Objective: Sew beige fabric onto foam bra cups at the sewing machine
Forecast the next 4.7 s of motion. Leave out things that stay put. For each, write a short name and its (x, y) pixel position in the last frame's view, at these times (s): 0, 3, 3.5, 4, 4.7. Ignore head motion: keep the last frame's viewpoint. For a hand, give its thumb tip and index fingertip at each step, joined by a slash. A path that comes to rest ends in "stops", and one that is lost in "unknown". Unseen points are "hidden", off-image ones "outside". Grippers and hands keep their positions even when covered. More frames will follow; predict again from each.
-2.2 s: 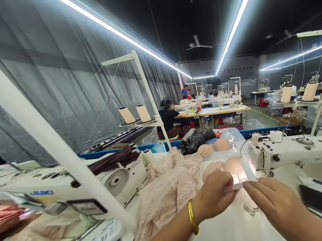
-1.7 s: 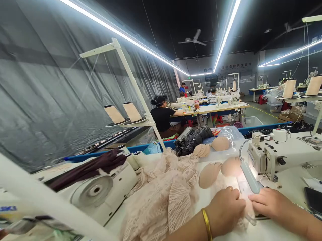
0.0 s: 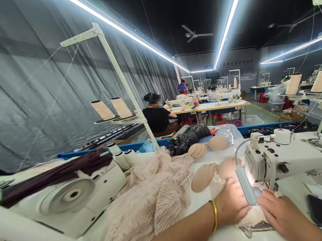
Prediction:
beige lace bra cup piece: (249, 209) outside outside (256, 229) (258, 217)
left hand: (250, 209)/(248, 206) (235, 237)/(239, 226) (242, 237)/(246, 225) outside outside/(248, 240)

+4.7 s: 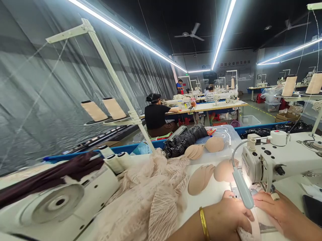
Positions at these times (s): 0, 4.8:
beige lace bra cup piece: (256, 220) (254, 208)
right hand: (264, 210)/(253, 212) (269, 200)/(260, 193)

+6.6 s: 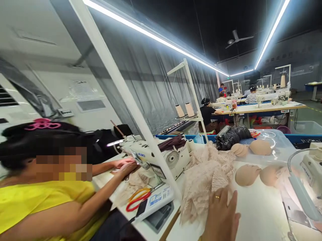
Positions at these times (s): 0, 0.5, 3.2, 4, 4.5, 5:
beige lace bra cup piece: (288, 238) outside hidden hidden hidden hidden
beige lace bra cup piece: hidden hidden (268, 236) (275, 211) (282, 209) (278, 206)
left hand: (236, 211)/(237, 192) outside (251, 222)/(248, 222) outside/(271, 235) (292, 226)/(288, 229) (301, 232)/(293, 226)

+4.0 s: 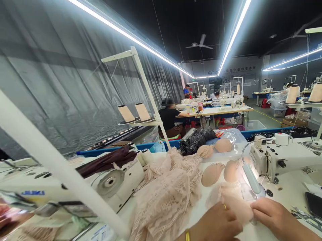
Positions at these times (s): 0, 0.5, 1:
beige lace bra cup piece: (236, 202) (241, 198) (239, 196)
left hand: (238, 234)/(234, 226) (248, 209)/(246, 213) (254, 210)/(249, 209)
right hand: (254, 212)/(250, 218) (265, 206)/(258, 210) (267, 207)/(256, 206)

